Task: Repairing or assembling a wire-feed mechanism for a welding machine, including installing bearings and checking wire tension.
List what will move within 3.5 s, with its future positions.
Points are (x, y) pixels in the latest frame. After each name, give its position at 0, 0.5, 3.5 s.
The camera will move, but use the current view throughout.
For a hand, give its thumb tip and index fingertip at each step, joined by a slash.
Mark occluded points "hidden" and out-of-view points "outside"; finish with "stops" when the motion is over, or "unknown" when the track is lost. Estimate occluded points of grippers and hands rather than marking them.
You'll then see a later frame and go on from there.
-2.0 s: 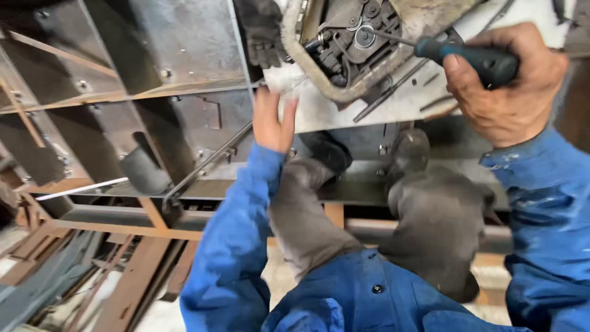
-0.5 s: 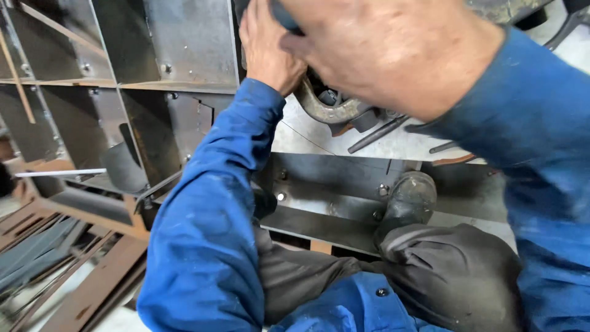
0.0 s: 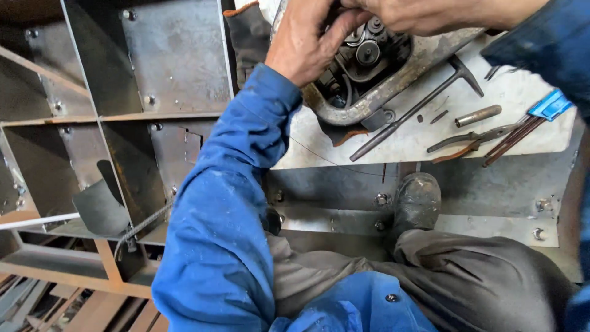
left hand: (365, 19)/(360, 3) (359, 18)/(355, 4) (343, 14)/outside
right hand: (402, 6)/(377, 14) (348, 5)/(348, 2) unknown

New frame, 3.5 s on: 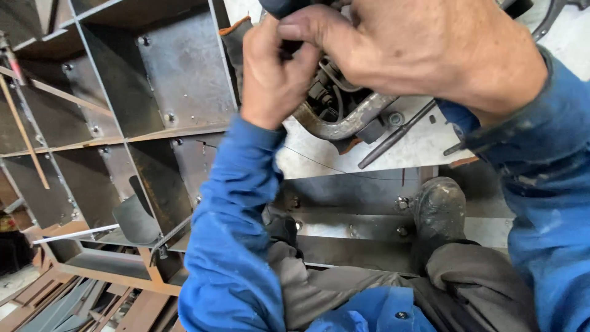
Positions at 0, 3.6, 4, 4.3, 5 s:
dark teal-handled screwdriver: (281, 6) hidden (520, 107) (479, 98) (476, 88)
hinged metal pressure arm: hidden (344, 20) (340, 30) (340, 32) (331, 30)
left hand: (316, 38)/(300, 19) (340, 48)/(338, 37) (343, 50)/(328, 39) (343, 46)/(326, 39) (391, 74)/(387, 69)

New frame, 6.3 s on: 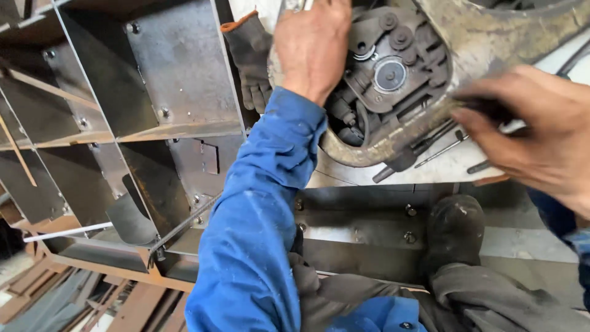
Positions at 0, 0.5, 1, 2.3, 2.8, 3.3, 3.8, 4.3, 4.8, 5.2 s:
silver ball bearing: hidden hidden hidden (288, 20) (239, 60) (262, 81) (263, 81) (266, 80) (266, 75) (266, 72)
hinged metal pressure arm: (366, 30) outside outside outside (352, 6) stops
left hand: (329, 13)/(335, 4) outside (345, 37)/outside (299, 36)/(288, 3) (221, 76)/(247, 44) (256, 97)/(273, 62) (255, 97)/(272, 64) (259, 96)/(275, 63) (260, 92)/(276, 62) (260, 90)/(276, 59)
right hand: (446, 119)/(451, 98) (357, 23)/(351, 2) (365, 23)/(362, 5) (368, 27)/outside (285, 62)/(295, 37) (260, 97)/(266, 72) (262, 93)/(270, 68) (265, 89)/(273, 71) (262, 83)/(272, 67) (263, 80)/(271, 64)

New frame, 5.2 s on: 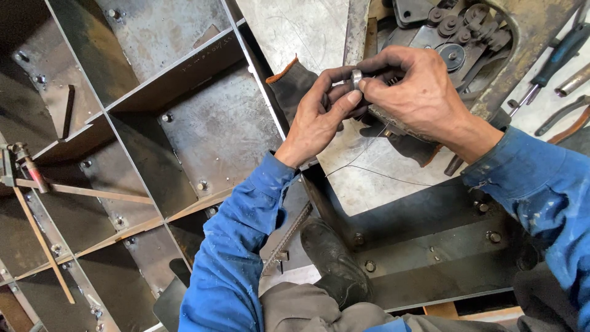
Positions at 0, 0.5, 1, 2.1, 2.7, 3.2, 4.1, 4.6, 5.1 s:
silver ball bearing: (357, 79) (356, 77) (355, 76) (360, 82) (365, 83) (375, 98) (370, 96) (367, 91) (369, 102)
dark ball bearing: hidden hidden hidden hidden hidden hidden hidden (379, 91) (395, 90)
left hand: (355, 95)/(355, 72) (355, 93)/(353, 72) (352, 91)/(354, 72) (348, 92)/(362, 75) (352, 91)/(363, 78) (366, 110)/(368, 92) (365, 109)/(366, 93) (361, 101)/(366, 87) (351, 101)/(370, 93)
right hand: (364, 81)/(362, 71) (364, 80)/(363, 69) (365, 80)/(363, 67) (370, 93)/(369, 70) (370, 95)/(376, 66) (386, 88)/(380, 76) (380, 106)/(375, 82) (400, 89)/(384, 74) (384, 98)/(383, 84)

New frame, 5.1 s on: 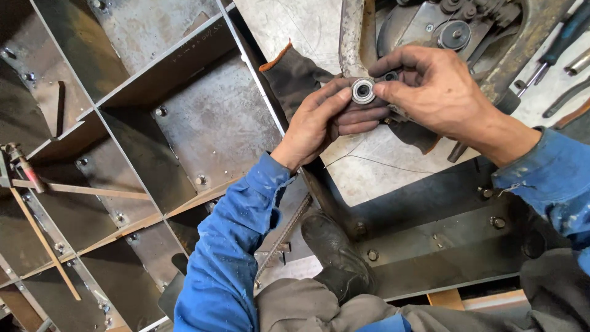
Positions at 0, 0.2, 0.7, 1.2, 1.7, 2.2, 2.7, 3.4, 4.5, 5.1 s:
silver ball bearing: (363, 90) (361, 93) (361, 99) (362, 100) (365, 102) (364, 101) (365, 101) (366, 99) (366, 96) (386, 91)
dark ball bearing: (390, 77) (387, 81) (383, 88) (380, 96) (385, 96) (382, 95) (383, 95) hidden hidden hidden
left hand: (344, 90)/(365, 81) (354, 97)/(364, 84) (352, 101)/(363, 82) (353, 101)/(365, 87) (355, 100)/(365, 89) (355, 99)/(365, 88) (355, 100)/(365, 87) (357, 100)/(370, 85) (363, 100)/(363, 85) (384, 97)/(382, 78)
right hand: (379, 86)/(377, 71) (377, 88)/(373, 78) (376, 95)/(368, 85) (369, 108)/(366, 87) (375, 105)/(371, 92) (377, 104)/(372, 92) (376, 103)/(372, 89) (382, 93)/(375, 84) (389, 97)/(382, 86) (415, 81)/(406, 67)

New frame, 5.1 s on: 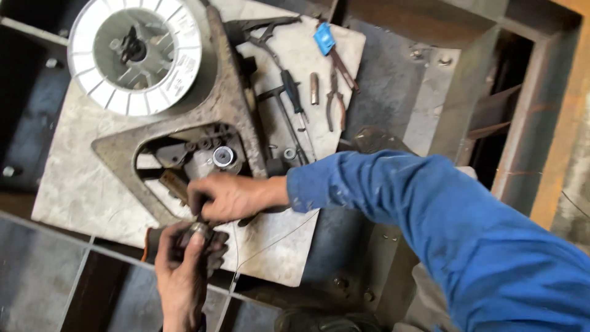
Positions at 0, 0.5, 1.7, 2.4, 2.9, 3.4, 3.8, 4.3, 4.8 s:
silver ball bearing: (199, 230) (201, 223) (275, 227) (268, 233) stops
dark ball bearing: hidden hidden hidden hidden hidden (275, 251) (272, 253) (264, 257) (257, 261)
grey steel feed roller: (289, 154) hidden hidden (300, 264) (265, 271) (256, 272) (250, 273) (244, 283) (228, 285)
left hand: (197, 237)/(190, 226) (193, 229)/(196, 214) (270, 236)/(268, 234) (293, 288)/(285, 267) (267, 274)/(275, 262) (260, 277)/(266, 264) (263, 279)/(261, 266) (255, 286)/(250, 274) (225, 288)/(238, 264)
right hand: (203, 215)/(195, 210) (204, 215)/(201, 214) (297, 167)/(297, 160) (311, 262)/(307, 250) (278, 271)/(280, 260) (270, 268)/(272, 258) (266, 270)/(263, 257) (264, 279)/(263, 264) (258, 264)/(250, 261)

